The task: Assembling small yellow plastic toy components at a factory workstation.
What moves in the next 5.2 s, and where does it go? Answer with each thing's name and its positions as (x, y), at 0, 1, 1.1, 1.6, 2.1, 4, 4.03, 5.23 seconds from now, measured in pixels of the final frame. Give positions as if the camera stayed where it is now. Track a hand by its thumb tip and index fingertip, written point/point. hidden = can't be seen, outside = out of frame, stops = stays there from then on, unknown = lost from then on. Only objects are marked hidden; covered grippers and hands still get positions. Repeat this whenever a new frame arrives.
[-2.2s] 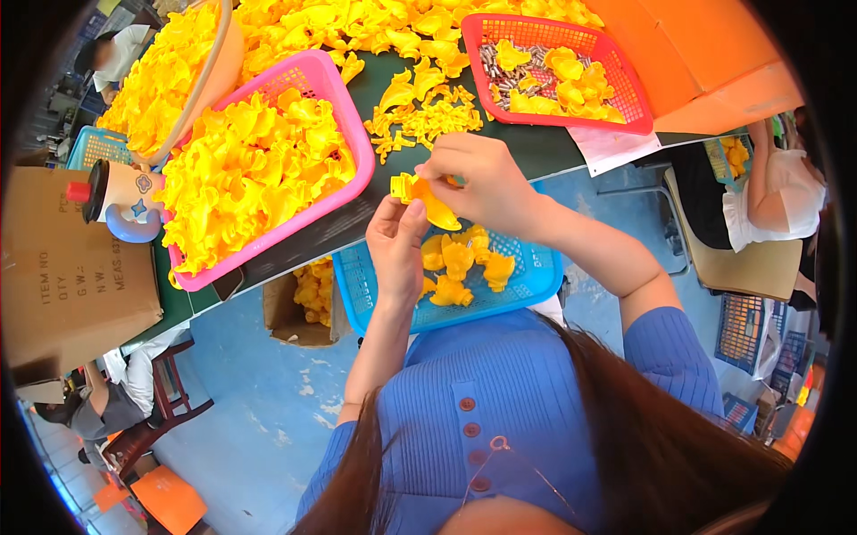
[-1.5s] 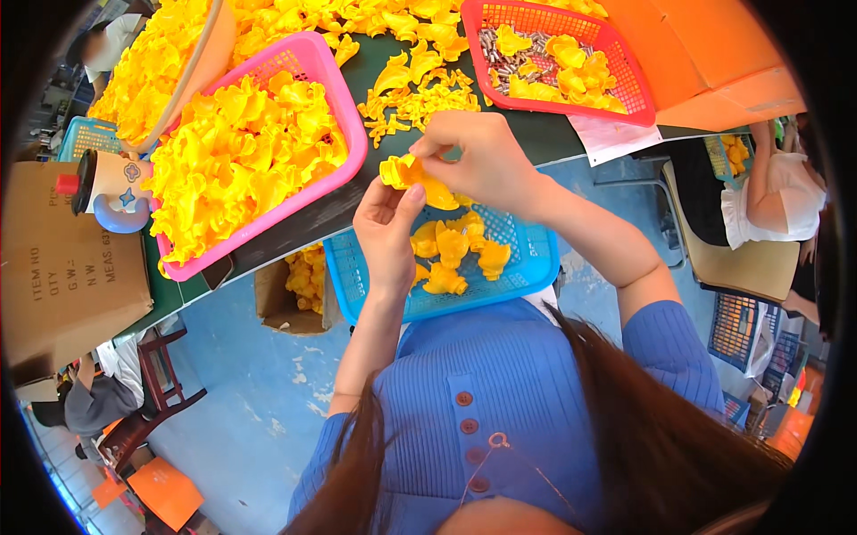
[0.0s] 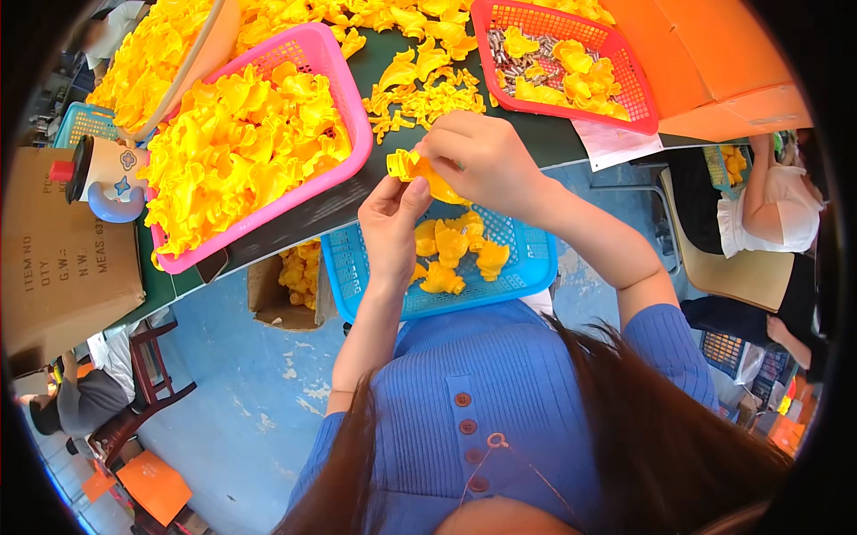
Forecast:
yellow toy head shell half with metal pin: (427, 178) (426, 170) (426, 162) (381, 188) (355, 218) (448, 193) (447, 194) (440, 190)
left hand: (417, 180)/(422, 168) (431, 188)/(411, 155) (447, 202)/(398, 149) (418, 202)/(358, 162) (389, 234)/(326, 194) (436, 188)/(460, 182) (436, 188)/(460, 182) (428, 187)/(453, 180)
right hand: (430, 156)/(436, 152) (440, 153)/(444, 148) (443, 147)/(447, 141) (392, 162)/(415, 150) (275, 102)/(271, 89) (485, 207)/(468, 156) (484, 207)/(467, 156) (465, 211)/(449, 157)

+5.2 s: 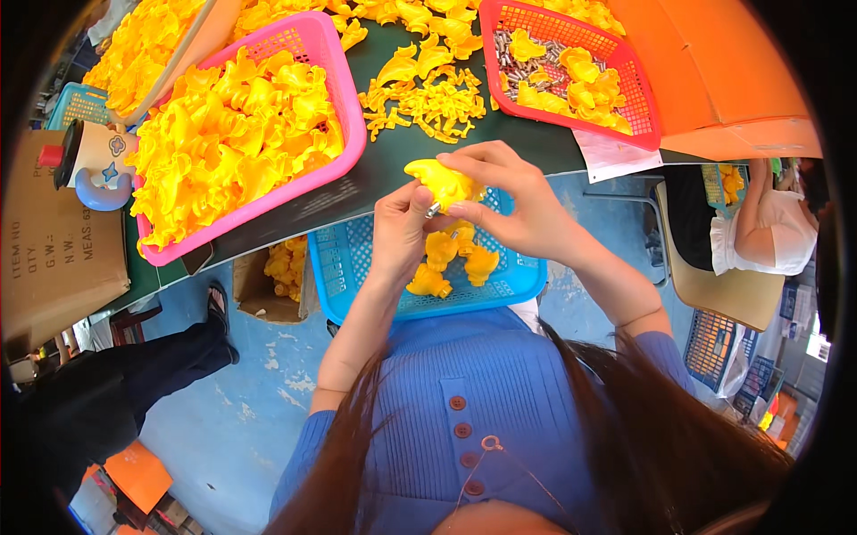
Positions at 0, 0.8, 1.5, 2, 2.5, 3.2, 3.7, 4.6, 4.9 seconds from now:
yellow toy head shell half with metal pin: (434, 195) (437, 219) (434, 225) (425, 219) (433, 206) (423, 281) stops
yellow toy head shell half with eye: (446, 181) (443, 202) (436, 207) (429, 198) (435, 186) hidden hidden hidden hidden
yellow hollow toy shell half: hidden hidden hidden hidden hidden hidden (400, 116) (396, 214) (391, 208)
left hand: (421, 190)/(447, 183) (434, 218)/(420, 185) (438, 243)/(421, 182) (424, 240)/(402, 182) (431, 213)/(426, 179) (427, 265)/(414, 220) (404, 234)/(360, 163) (407, 233)/(380, 209) (407, 227)/(376, 207)
right hand: (458, 218)/(446, 161) (450, 232)/(440, 174) (448, 251)/(440, 181) (453, 240)/(448, 194) (462, 212)/(458, 183) outside (451, 95)/(445, 90) (449, 114)/(456, 106) (447, 112)/(448, 106)

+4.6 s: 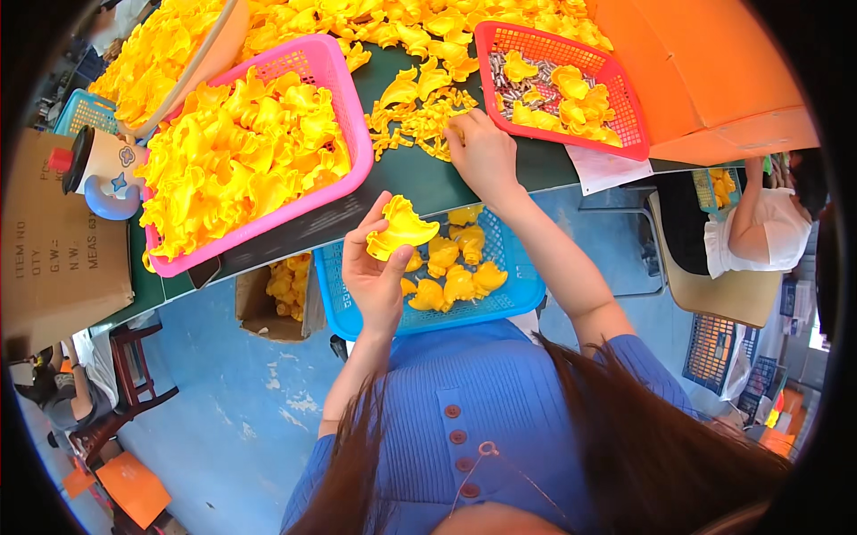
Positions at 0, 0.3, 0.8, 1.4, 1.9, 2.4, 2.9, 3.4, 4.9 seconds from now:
yellow hollow toy shell half: (402, 229) (397, 224) (398, 222) (402, 224) (412, 222) (410, 218) (396, 218) (406, 220) (413, 209)
small yellow plastic insert: hidden hidden hidden hidden hidden hidden (464, 183) (459, 199) (383, 219)
left hand: (412, 247)/(386, 224) (412, 242)/(383, 222) (421, 241)/(385, 219) (424, 240)/(395, 214) (437, 237)/(407, 210) (433, 232)/(409, 206) (411, 232)/(386, 212) (421, 234)/(396, 212) (413, 223)/(392, 202)
right hand: (449, 134)/(454, 126) (447, 132)/(448, 127) (427, 211)/(421, 201) (441, 231)/(414, 219) (426, 217)/(420, 200) (422, 214)/(414, 207) (477, 192)/(474, 177) (464, 217)/(459, 204) (487, 145)/(475, 135)

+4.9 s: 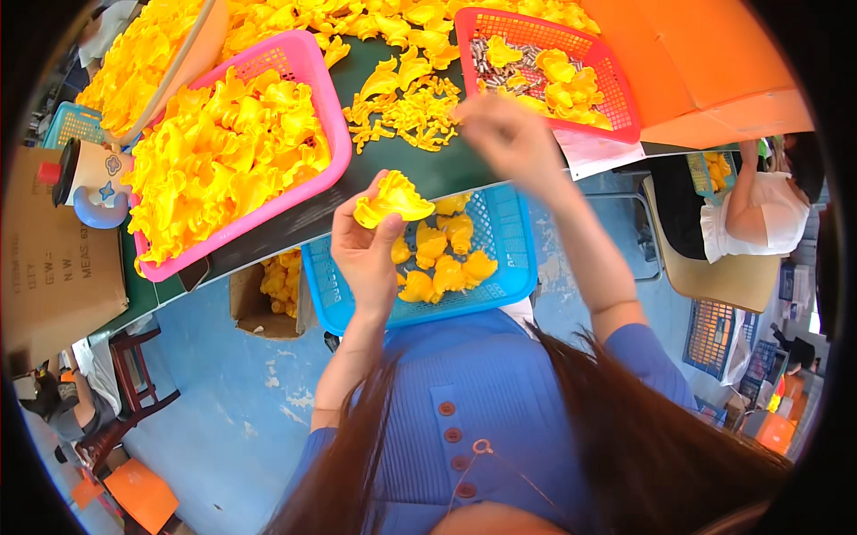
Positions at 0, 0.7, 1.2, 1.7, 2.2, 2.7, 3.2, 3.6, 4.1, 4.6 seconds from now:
small yellow plastic insert: (366, 211) (362, 210) (362, 206) (356, 207) (360, 209) (356, 205) (358, 200) (358, 192) (364, 187) (364, 187)
small silver metal pin: hidden hidden hidden hidden (417, 173) (420, 173) (419, 180) (417, 190) (430, 197) (429, 198)
left hand: (396, 215)/(374, 194) (389, 215)/(378, 191) (384, 210)/(382, 186) (381, 212)/(377, 185) (381, 218)/(379, 184) (370, 214)/(376, 179) (361, 209)/(378, 181) (342, 202)/(375, 180) (349, 199)/(378, 168) (363, 208)/(375, 169)
right hand: (470, 132)/(458, 122) (499, 75)/(501, 71) (508, 75)/(509, 71) (502, 60)/(504, 61) (438, 173)/(424, 164) (446, 178)/(433, 177) (448, 185)/(435, 189) (439, 196)/(430, 196) (521, 51)/(526, 45) (539, 70)/(539, 61)

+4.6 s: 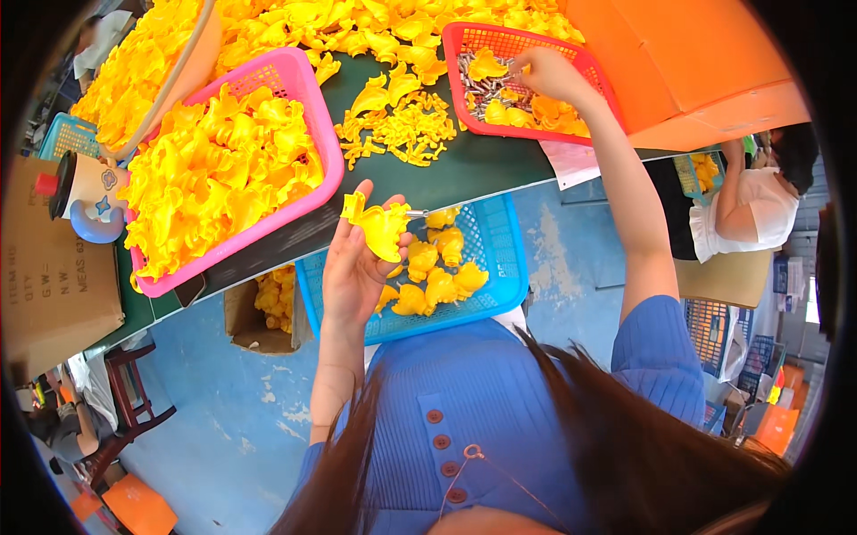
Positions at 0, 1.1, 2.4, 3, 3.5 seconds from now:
left hand: (353, 226)/(363, 187) (364, 231)/(371, 192) (371, 221)/(380, 185) (366, 219)/(381, 195) (371, 220)/(385, 198)
right hand: (520, 82)/(519, 72) (542, 85)/(554, 90) (405, 163)/(378, 146) (391, 191)/(380, 182) (389, 197)/(380, 190)

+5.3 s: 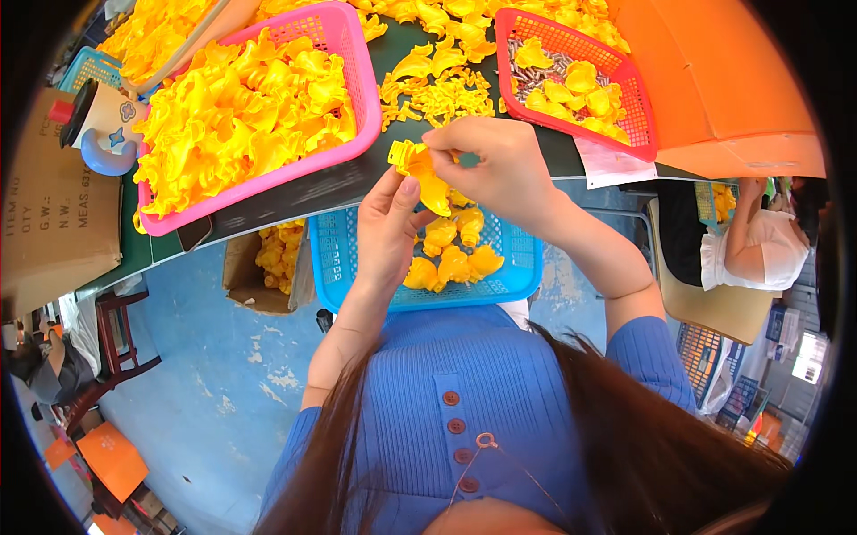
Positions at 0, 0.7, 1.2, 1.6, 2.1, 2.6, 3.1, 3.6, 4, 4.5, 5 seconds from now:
yellow hollow toy shell half: (427, 178) (425, 180) (427, 186) (432, 179) (428, 173) (425, 169) (388, 187) (392, 196) (380, 194) (384, 194) (388, 197)
left hand: (411, 178)/(422, 155) (409, 179)/(422, 156) (412, 183)/(425, 159) (417, 175)/(434, 158) (414, 178)/(421, 154) (451, 194)/(404, 138) (404, 209)/(361, 163) (406, 215)/(367, 167) (394, 216)/(357, 169) (398, 216)/(362, 169) (402, 218)/(365, 171)
right hand: (438, 158)/(433, 146) (434, 160)/(433, 153) (435, 165)/(436, 157) (440, 156)/(443, 150) (445, 154)/(449, 151) (447, 151)/(456, 148) (397, 167)/(409, 155) (159, 198)/(132, 160) (224, 111)/(229, 84) (301, 72)/(314, 59) (271, 75)/(279, 44)

